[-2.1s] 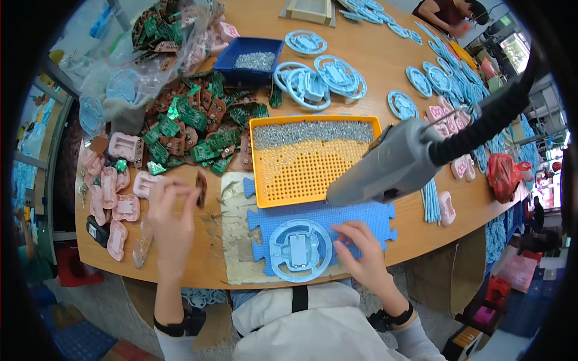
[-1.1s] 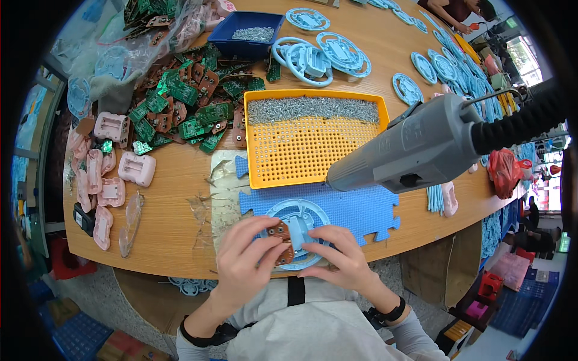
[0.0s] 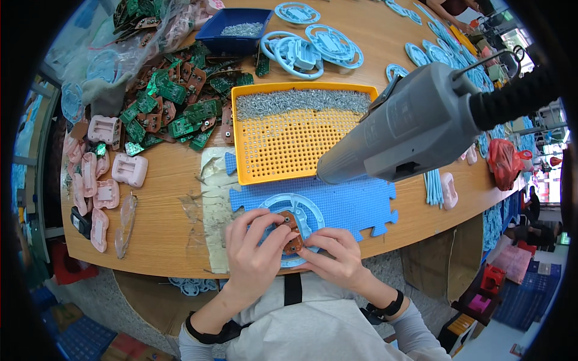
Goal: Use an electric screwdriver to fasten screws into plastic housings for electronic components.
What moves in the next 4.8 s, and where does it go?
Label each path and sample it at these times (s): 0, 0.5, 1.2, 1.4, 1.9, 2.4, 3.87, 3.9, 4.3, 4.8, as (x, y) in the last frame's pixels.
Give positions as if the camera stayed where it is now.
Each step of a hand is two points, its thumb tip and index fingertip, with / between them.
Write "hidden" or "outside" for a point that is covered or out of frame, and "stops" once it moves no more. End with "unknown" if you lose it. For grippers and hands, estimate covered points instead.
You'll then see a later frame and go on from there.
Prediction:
brown circuit board: (289, 233) (288, 232) (288, 230) (288, 230) (288, 230) (288, 231) (298, 225) (298, 225) (295, 226) (296, 229)
blue steering wheel back housing: (290, 230) (290, 230) (292, 230) (291, 229) (292, 230) (293, 231) (301, 224) stops
thin blue plastic rod: hidden hidden hidden hidden hidden (363, 212) (348, 208) (348, 208) (353, 202) (353, 202)
gray electric screwdriver: (406, 129) (406, 129) (406, 129) (406, 129) (406, 129) (406, 129) (406, 129) (406, 129) (404, 154) (474, 156)
left hand: (289, 236)/(286, 228) (286, 237)/(286, 227) (294, 255)/(286, 231) (291, 256)/(287, 231) (294, 254)/(287, 230) (293, 255)/(288, 232) (304, 249)/(299, 224) (303, 249)/(299, 224) (300, 248)/(294, 225) (301, 253)/(296, 228)
right hand: (300, 264)/(303, 249) (299, 264)/(302, 251) (425, 153)/(428, 152) (420, 144)/(424, 142) (444, 150)/(442, 146) (358, 218)/(352, 212) (350, 212)/(343, 205) (351, 212)/(344, 205) (333, 203)/(360, 135) (519, 195)/(464, 115)

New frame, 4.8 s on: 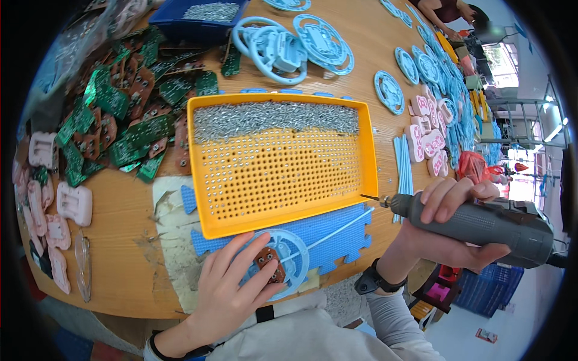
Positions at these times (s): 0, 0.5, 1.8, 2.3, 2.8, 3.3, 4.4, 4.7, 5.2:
gray electric screwdriver: (474, 226) (444, 227) (350, 315) (327, 318) (438, 269) (444, 225) (445, 302) (453, 301) (448, 300)
left hand: (275, 288)/(270, 267) (273, 292)/(269, 271) (277, 285)/(272, 264) (279, 285)/(271, 265) (281, 293)/(278, 268) (277, 288)/(272, 268) (298, 272)/(305, 245) (292, 277)/(300, 262) (258, 198)/(259, 165)
right hand: (504, 271)/(479, 188) (460, 288)/(434, 186) (357, 353)/(354, 333) (327, 354)/(333, 338) (465, 327)/(457, 262) (453, 283)/(438, 186) outside/(495, 311) (499, 351)/(498, 301) (476, 346)/(475, 295)

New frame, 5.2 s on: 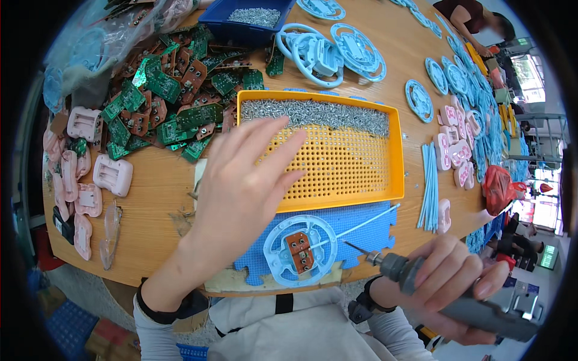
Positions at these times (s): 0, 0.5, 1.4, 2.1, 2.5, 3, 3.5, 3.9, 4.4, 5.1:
gray electric screwdriver: (461, 293) (394, 330) (348, 323) (360, 320) (460, 231) (453, 229) (432, 299) (369, 318) (354, 322) (442, 281)
left hand: (293, 183)/(297, 154) (303, 273)/(312, 241) (302, 266)/(308, 237) (304, 267)/(309, 238) (299, 267)/(302, 239) (296, 268)/(302, 241) (299, 268)/(307, 237) stops
right hand: (484, 343)/(486, 286) outside/(409, 345) (343, 353)/(352, 344) (355, 351)/(354, 340) (479, 299)/(472, 205) (463, 284)/(442, 191) (457, 351)/(456, 309) (371, 339)/(379, 329) (343, 347)/(346, 338) (450, 339)/(451, 286)

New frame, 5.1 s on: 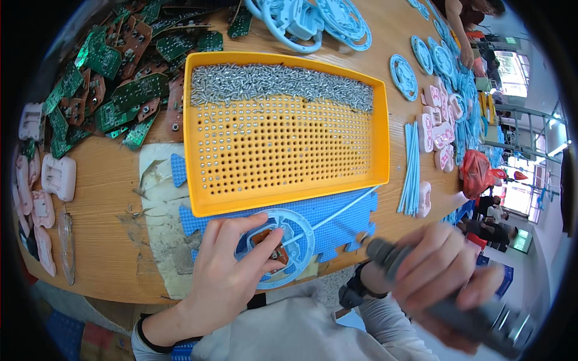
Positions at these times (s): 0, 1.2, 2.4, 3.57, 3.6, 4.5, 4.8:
brown circuit board: (269, 246) (267, 249) (272, 243) (272, 243) (270, 245) (258, 240) (264, 234)
blue steering wheel back housing: (276, 248) (274, 249) (282, 245) (275, 239) (274, 239) (258, 235) (261, 232)
gray electric screwdriver: (447, 293) (457, 220) (355, 331) (452, 323) (461, 311) (476, 248) (476, 248)
blue steering wheel front cover: (403, 77) (403, 77) (403, 77) (403, 77) (403, 77) (390, 68) (421, 112)
left hand: (272, 268)/(278, 234) (272, 267)/(274, 235) (270, 263)/(283, 239) (278, 259)/(281, 236) (277, 260)/(281, 235) (257, 255)/(258, 229) (230, 263)/(226, 234)
right hand: (452, 352)/(459, 303) (467, 285)/(444, 175) (308, 352)/(320, 323) outside/(316, 283) (409, 350)/(328, 264) (376, 81)/(381, 74) (441, 113)/(434, 106)

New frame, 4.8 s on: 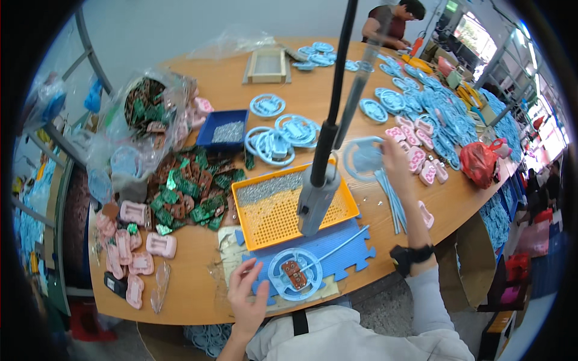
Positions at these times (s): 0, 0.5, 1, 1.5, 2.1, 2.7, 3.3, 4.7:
blue steering wheel back housing: (295, 273) (295, 273) (295, 273) (299, 280) (298, 279) (297, 287) (290, 294) (316, 275)
thin blue plastic rod: (337, 248) (337, 248) (337, 248) (337, 248) (337, 248) (337, 248) (351, 261) (344, 265)
gray electric screwdriver: (317, 197) (317, 197) (317, 197) (317, 197) (317, 197) (317, 197) (317, 197) (321, 209)
blue steering wheel front cover: (366, 159) (314, 290) (298, 273) (294, 275) (292, 275) (290, 280) (287, 297) hidden
left hand: (271, 286)/(265, 266) (313, 302)/(309, 279) (269, 294)/(265, 276) (278, 293)/(275, 273) (285, 281)/(283, 265) (289, 285)/(287, 271) (280, 303)/(278, 277) (327, 298)/(332, 282)
right hand: (380, 149)/(375, 148) (315, 302)/(310, 273) (307, 294)/(289, 262) (302, 294)/(285, 264) (298, 300)/(276, 259) (293, 305)/(270, 267) (317, 293)/(303, 282) (323, 238)/(326, 197)

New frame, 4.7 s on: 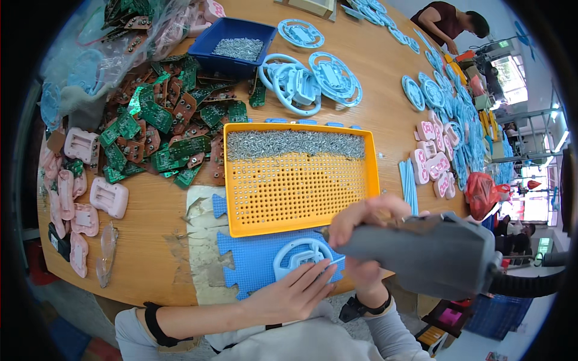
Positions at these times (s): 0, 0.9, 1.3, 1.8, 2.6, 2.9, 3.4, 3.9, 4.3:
thin blue plastic rod: (339, 260) (360, 239) (358, 241) (357, 243) (366, 237) stops
gray electric screwdriver: (415, 253) (443, 212) (436, 214) (430, 216) (393, 268) (388, 267) (391, 268) (441, 215) (443, 212)
left hand: (314, 299)/(324, 281) (329, 282)/(347, 262) (328, 283)/(345, 262) (329, 285)/(345, 262) (328, 289)/(346, 267) (326, 288)/(346, 269) (328, 289)/(339, 270) (328, 285)/(346, 263) (328, 285)/(347, 262)
right hand: (378, 274)/(379, 197) (449, 238)/(420, 167) (439, 242)/(412, 169) (433, 242)/(411, 170) (418, 315)/(402, 252) (411, 315)/(394, 253) (415, 305)/(400, 261) (451, 240)/(429, 173) (448, 236)/(421, 169)

